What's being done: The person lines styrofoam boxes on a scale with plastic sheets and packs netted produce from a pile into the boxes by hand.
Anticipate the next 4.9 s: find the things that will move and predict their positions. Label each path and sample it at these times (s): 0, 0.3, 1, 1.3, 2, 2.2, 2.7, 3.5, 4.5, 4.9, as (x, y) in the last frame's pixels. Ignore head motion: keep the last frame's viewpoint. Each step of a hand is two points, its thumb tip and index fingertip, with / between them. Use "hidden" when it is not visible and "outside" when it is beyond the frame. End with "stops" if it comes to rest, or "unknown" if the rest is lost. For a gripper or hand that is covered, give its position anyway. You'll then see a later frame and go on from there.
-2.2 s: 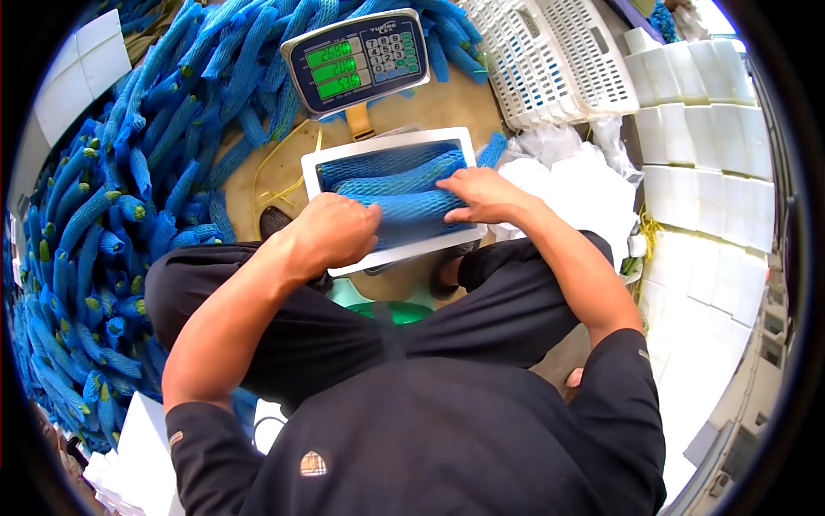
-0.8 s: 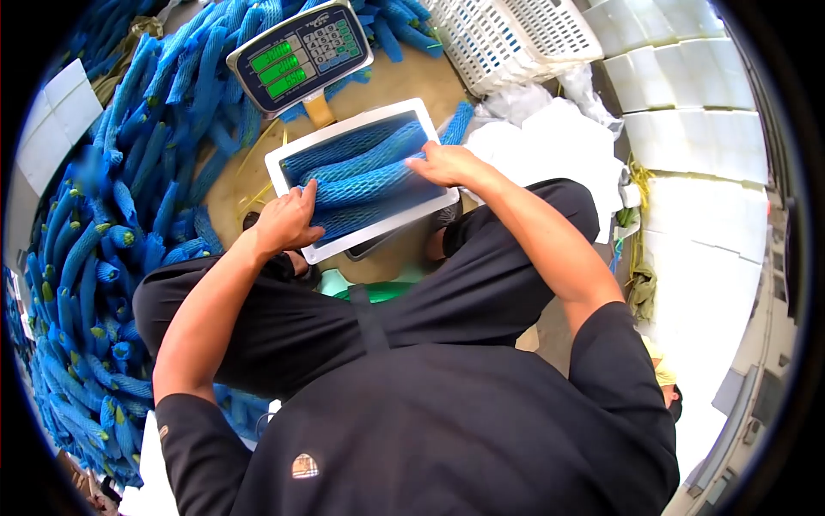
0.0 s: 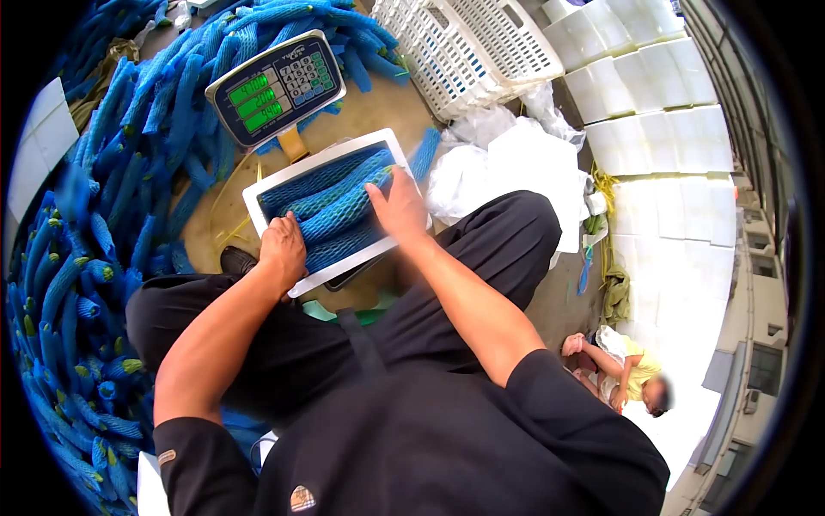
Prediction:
left hand: (298, 276)/(289, 214) (337, 239)/(325, 203) (344, 232)/(365, 193) (347, 229)/(368, 193) (339, 205)/(335, 178) (339, 205)/(336, 179) (318, 220)/(296, 193) (359, 233)/(357, 192) (362, 220)/(363, 186) (298, 203)/(283, 180)
right hand: (369, 187)/(396, 166) (374, 189)/(401, 168) (379, 188)/(397, 168) (380, 192)/(394, 178) (356, 184)/(354, 173) (356, 183)/(354, 171) (349, 186)/(354, 174) (368, 183)/(391, 183) (390, 162)/(395, 168) (419, 188)/(417, 185)

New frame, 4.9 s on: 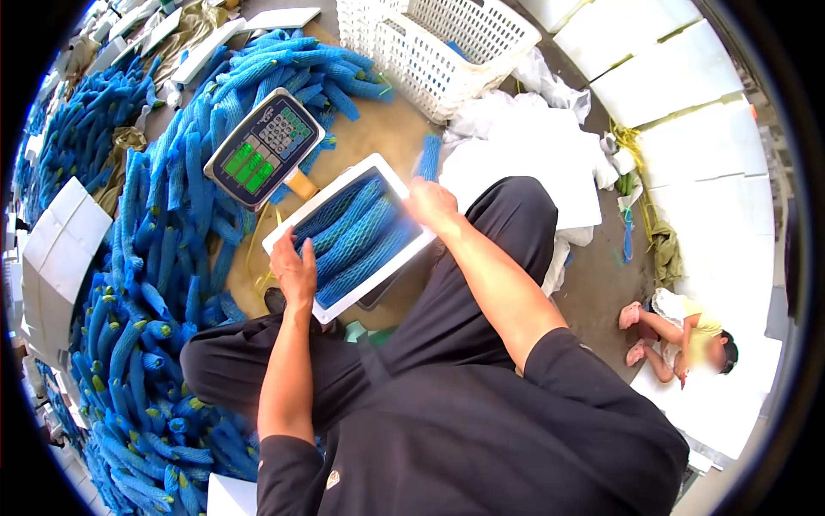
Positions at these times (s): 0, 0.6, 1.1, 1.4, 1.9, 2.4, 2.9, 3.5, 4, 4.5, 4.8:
white styrofoam box: (352, 237) (350, 237) (346, 237) (344, 238) (396, 176) (659, 259) (568, 347) (526, 351) (539, 337) stops
gourd in blue foam net: (355, 243) (351, 244) (351, 244) (352, 240) (420, 183) (708, 291) (584, 349) (533, 355) (580, 330) hidden hidden
white styrofoam box: (548, 157) (548, 157) (548, 157) (548, 157) (548, 157) (548, 157) (548, 157) (548, 157) (548, 157) (545, 149) (527, 48)
left hand: (307, 243)/(290, 227) (295, 242)/(277, 233) (293, 268)/(267, 266) (299, 269)/(300, 269) (314, 221)/(322, 212) (618, 154)/(589, 120) (562, 344)/(540, 313) (555, 347)/(550, 324) (443, 275)/(440, 258) (227, 309)/(213, 288) (230, 325)/(205, 307)
right hand: (415, 202)/(414, 198) (401, 236)/(400, 220) (404, 204)/(410, 188) (404, 209)/(408, 200) (488, 152)/(492, 143) (724, 250)/(726, 228) (601, 374)/(607, 373) (563, 374)/(571, 373) (562, 227)/(583, 209) (589, 168)/(588, 165) (538, 140)/(547, 110)

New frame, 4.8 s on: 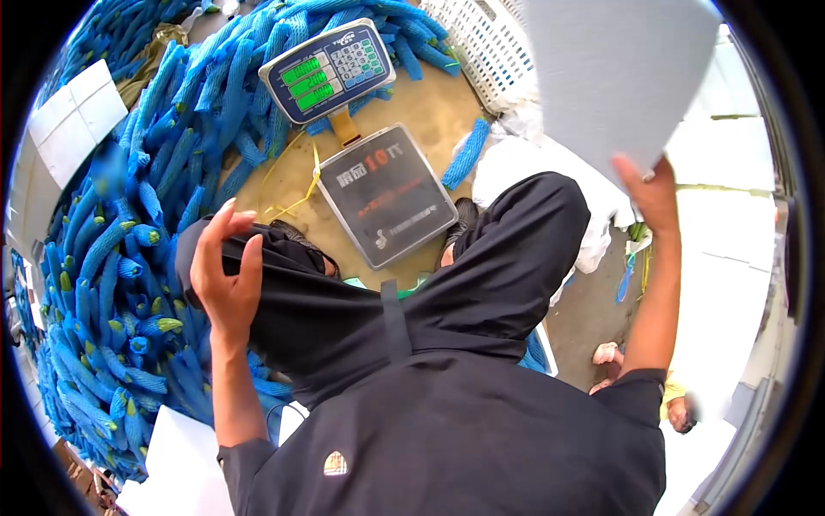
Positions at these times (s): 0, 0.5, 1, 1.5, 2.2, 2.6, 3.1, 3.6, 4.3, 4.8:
white styrofoam box: (616, 77) (407, 162) (384, 180) (392, 177) (382, 178) (380, 179) (369, 190) (377, 181) (361, 185) (362, 183)
thin plastic sheet: hidden hidden (545, 221) (548, 239) (534, 243) (589, 239) (407, 135) (383, 193) (381, 197) (366, 206)
left hand: (256, 237)/(235, 206) (394, 260)/(404, 227) (391, 242)/(397, 220) (405, 239)/(398, 225) (381, 241)/(389, 225) (387, 245)/(392, 222) (373, 247)/(373, 229) (374, 249)/(372, 233) (389, 238)/(382, 223) (190, 328)/(200, 334)
right hand: (616, 158)/(627, 136) (485, 231)/(486, 204) (546, 212)/(551, 211) (580, 244)/(576, 251) (530, 249)/(522, 249) (576, 258)/(571, 246) (461, 171)/(451, 138) (418, 205)/(403, 190) (394, 191)/(387, 160) (397, 156)/(390, 126)

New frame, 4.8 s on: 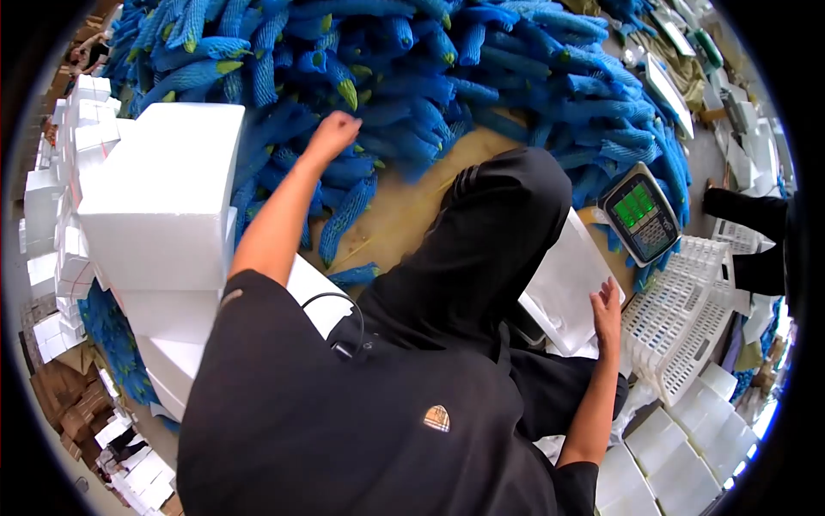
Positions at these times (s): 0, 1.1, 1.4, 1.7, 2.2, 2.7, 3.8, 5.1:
gourd in blue foam net: (374, 116) (397, 76) (483, 108) (462, 113) (648, 200) (576, 274) (567, 271) (563, 269)
gourd in blue foam net: hidden hidden (281, 177) (284, 186) (302, 191) (382, 160) (638, 138) (569, 254)
gourd in blue foam net: hidden hidden (300, 179) (307, 191) (285, 202) (344, 126) (734, 117) (645, 211)
left hand: (363, 125)/(357, 139) (414, 127)/(406, 103) (312, 183)/(286, 182) (313, 209)/(279, 203) (309, 205)/(293, 198) (390, 138)/(375, 104) (717, 163)/(732, 107) (696, 199)/(673, 158)
right hand: (593, 294)/(609, 277) (400, 175)/(425, 133) (487, 141)/(493, 111) (478, 131)/(474, 115) (660, 231)/(643, 181) (566, 289)/(575, 269) (544, 267)/(550, 259) (546, 273)/(564, 259)

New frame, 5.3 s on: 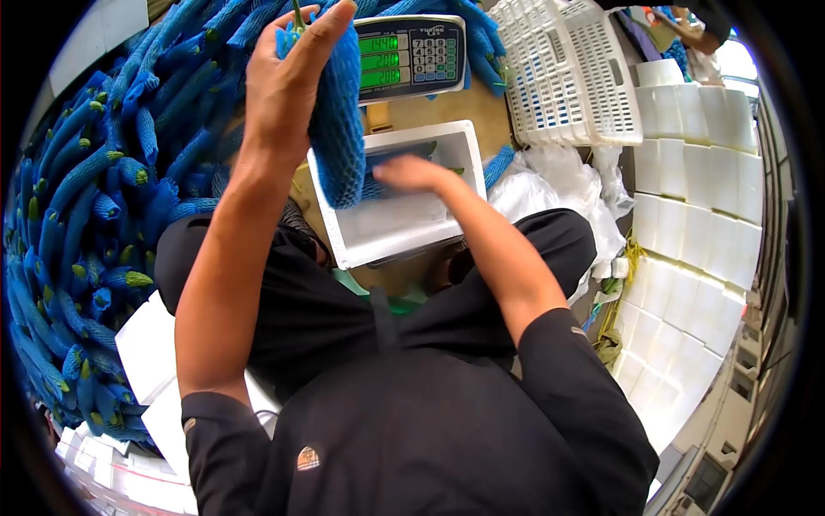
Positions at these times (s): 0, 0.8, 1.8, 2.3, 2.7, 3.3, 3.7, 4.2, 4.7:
gourd in blue foam net: (335, 114) (400, 209) (394, 209) (397, 208) (397, 213) (408, 222) (393, 219) stops
gourd in blue foam net: hidden hidden hidden hidden hidden (74, 184) (74, 184) (65, 179) (121, 95)
left hand: (348, 21)/(330, 11) (299, 14)/(297, 9) (318, 165)/(308, 154) (318, 170)/(307, 146) (319, 173)/(303, 135) (348, 174)/(326, 141) (153, 146)/(135, 151) (67, 151)/(78, 168) (132, 149)/(122, 126)
right hand: (373, 176)/(380, 171) (400, 224)/(408, 203) (395, 227)/(394, 205) (373, 226)/(370, 196) (369, 216)/(369, 203) (354, 230)/(357, 201) (371, 222)/(371, 189) (352, 200)/(350, 180) (158, 125)/(181, 112)

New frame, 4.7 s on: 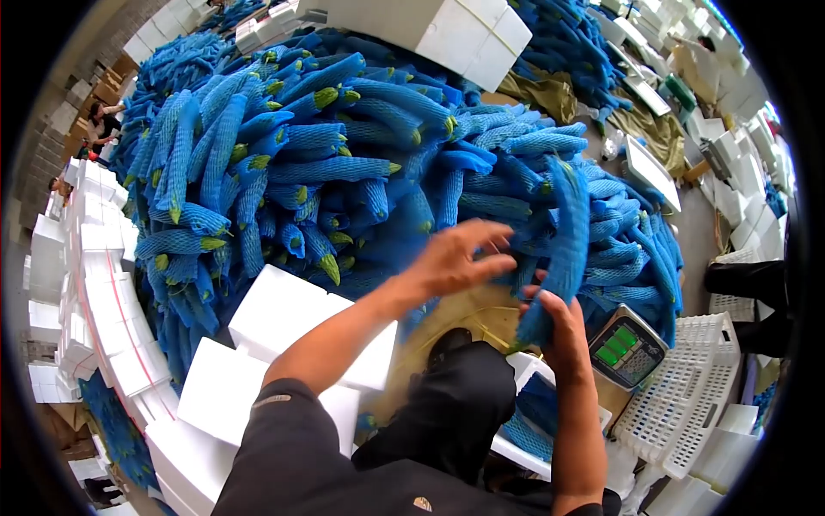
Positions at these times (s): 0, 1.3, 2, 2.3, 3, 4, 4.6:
gourd in blue foam net: (565, 252) (552, 407) (573, 432) (591, 444) (542, 423) stops
gourd in blue foam net: hidden hidden hidden (232, 141) (452, 110) (566, 405) (550, 397)
gourd in blue foam net: (178, 243) (204, 263) (234, 208) (240, 202) (369, 252) (608, 400) (612, 406)
left hand: (507, 266)/(508, 229) (183, 249)/(187, 248) (255, 182)/(229, 174) (245, 171)/(228, 156) (368, 250)/(379, 225) (622, 394)/(616, 384) (619, 411)/(612, 397)
right hand: (547, 292)/(540, 278) (566, 422)/(554, 418) (574, 454)/(569, 451) (559, 465)/(584, 441) (528, 424)/(541, 413) (565, 432)/(578, 412) (560, 412)/(567, 399)

